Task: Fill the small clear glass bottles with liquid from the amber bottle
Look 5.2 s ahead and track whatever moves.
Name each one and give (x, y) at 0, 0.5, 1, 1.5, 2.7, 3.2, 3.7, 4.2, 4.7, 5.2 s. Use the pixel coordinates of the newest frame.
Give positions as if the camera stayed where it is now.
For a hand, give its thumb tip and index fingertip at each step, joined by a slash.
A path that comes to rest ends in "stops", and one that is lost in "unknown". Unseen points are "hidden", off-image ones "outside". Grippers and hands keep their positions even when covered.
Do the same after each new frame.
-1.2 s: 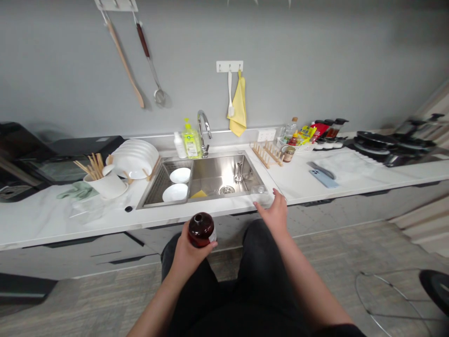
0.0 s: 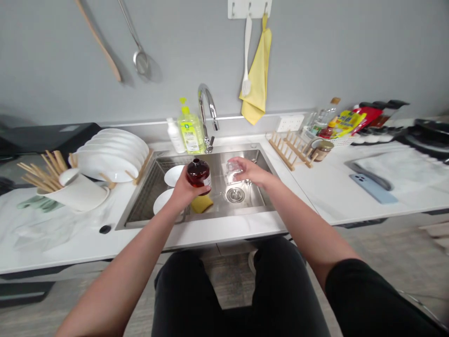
amber bottle: (199, 174) (209, 163) (208, 166) stops
small clear square bottle: (235, 170) (226, 168) (226, 168) (226, 169) stops
left hand: (211, 186)/(198, 168) (215, 174)/(208, 157) (213, 179)/(207, 163) (213, 179)/(209, 163) (210, 178)/(209, 163) (208, 177)/(209, 163) stops

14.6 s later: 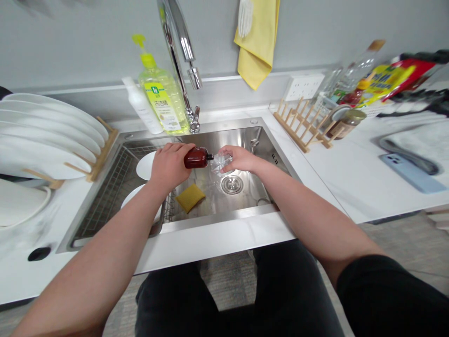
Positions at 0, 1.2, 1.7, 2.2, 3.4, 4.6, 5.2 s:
amber bottle: (195, 157) (196, 158) (195, 158) (195, 158) (156, 155) hidden outside
small clear square bottle: (221, 162) (221, 162) (221, 162) (221, 162) (222, 156) (378, 245) outside
left hand: (190, 163)/(194, 146) (190, 164)/(194, 146) (190, 164)/(194, 146) (190, 165)/(194, 146) (194, 170)/(172, 141) unknown
right hand: (221, 172)/(218, 157) (221, 173)/(218, 157) (222, 173)/(219, 157) (222, 173)/(218, 157) (224, 170)/(223, 147) (384, 282)/(371, 223) outside/(393, 296)

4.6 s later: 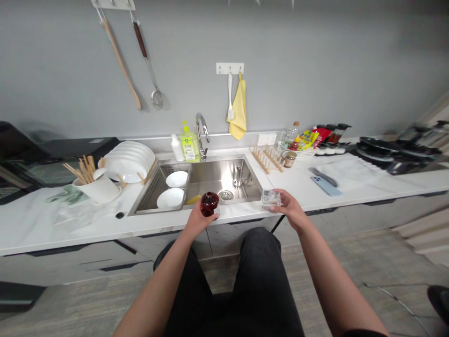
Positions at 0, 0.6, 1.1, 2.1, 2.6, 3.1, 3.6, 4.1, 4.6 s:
small clear square bottle: (271, 198) (265, 219) (263, 230) (239, 252) (228, 259) (234, 268) (235, 271) (231, 268) (228, 274)
white pump cap: hidden hidden hidden (204, 240) (220, 248) (229, 271) (233, 259) (229, 259) (226, 260)
right hand: (269, 208)/(272, 193) (263, 227)/(266, 207) (263, 241)/(265, 215) (235, 267)/(239, 232) (221, 277)/(227, 239) (227, 286)/(231, 246) (230, 291)/(233, 245) (225, 290)/(231, 243) (222, 294)/(227, 245)

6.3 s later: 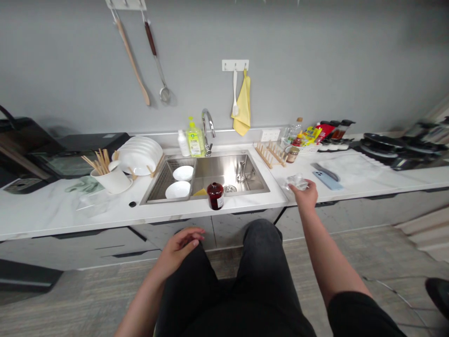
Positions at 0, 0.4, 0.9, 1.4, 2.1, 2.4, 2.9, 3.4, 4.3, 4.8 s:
small clear square bottle: (297, 184) (296, 176) stops
white pump cap: (298, 180) (297, 172) stops
small clear bottle: (91, 205) (91, 205) (87, 202) (153, 221) (222, 258) (221, 249) (225, 254) (226, 252) stops
white pump cap: hidden hidden hidden (153, 213) (219, 249) (217, 243) (220, 244) (212, 242) (208, 235) (201, 245)
left hand: (199, 239)/(202, 232) (175, 220)/(173, 216) (107, 200)/(82, 204) (159, 223)/(147, 213) (224, 258)/(225, 228) (227, 261)/(221, 225) (221, 256)/(220, 224) (217, 248)/(211, 226) (209, 237)/(203, 225) (203, 249)/(201, 243)
right hand: (288, 185)/(302, 182) (287, 179)/(303, 175) (277, 204)/(285, 200) (231, 228)/(230, 217) (223, 281)/(218, 235) (218, 275)/(218, 234) (222, 277)/(221, 233) (220, 274)/(221, 235) (222, 266)/(224, 232) (222, 267)/(222, 233)

